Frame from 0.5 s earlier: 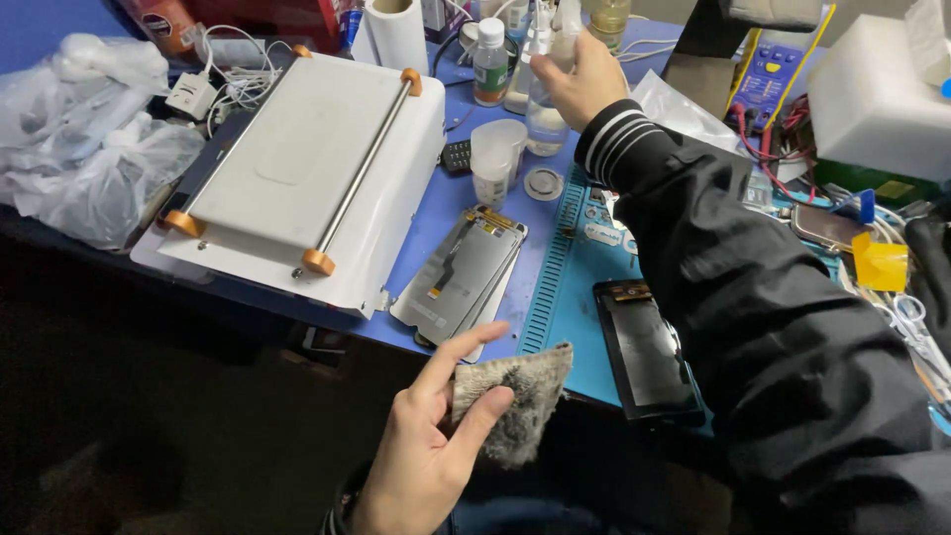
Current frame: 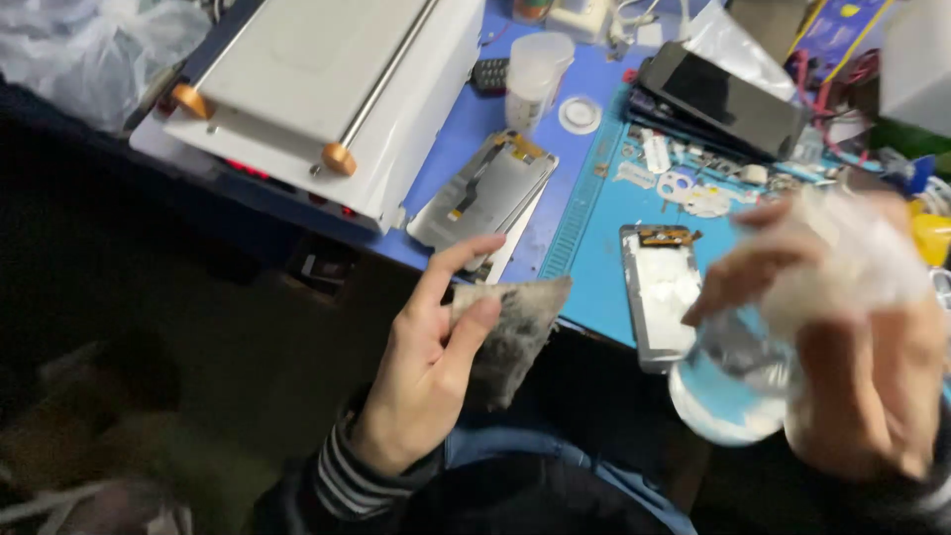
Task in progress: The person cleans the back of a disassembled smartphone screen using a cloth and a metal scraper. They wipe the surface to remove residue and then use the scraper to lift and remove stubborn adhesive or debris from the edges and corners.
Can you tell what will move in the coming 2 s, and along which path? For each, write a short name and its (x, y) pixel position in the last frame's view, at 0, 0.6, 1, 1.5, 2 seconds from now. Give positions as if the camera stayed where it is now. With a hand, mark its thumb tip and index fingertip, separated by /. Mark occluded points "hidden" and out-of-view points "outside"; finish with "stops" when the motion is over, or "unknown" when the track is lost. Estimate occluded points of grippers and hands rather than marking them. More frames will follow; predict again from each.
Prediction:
dirty gray cloth: (514, 334) (530, 332) (534, 339) (541, 332) (528, 328)
clear plastic spray bottle: (765, 339) (617, 453) (616, 449) (679, 405) (663, 19)
left hand: (493, 297)/(503, 242) (499, 290)/(449, 205) (501, 301)/(460, 210) (507, 302)/(469, 218) (495, 302)/(480, 225)
right hand: (833, 288)/(712, 275) (634, 409)/(585, 423) (617, 409)/(595, 410) (682, 362)/(632, 327) outside

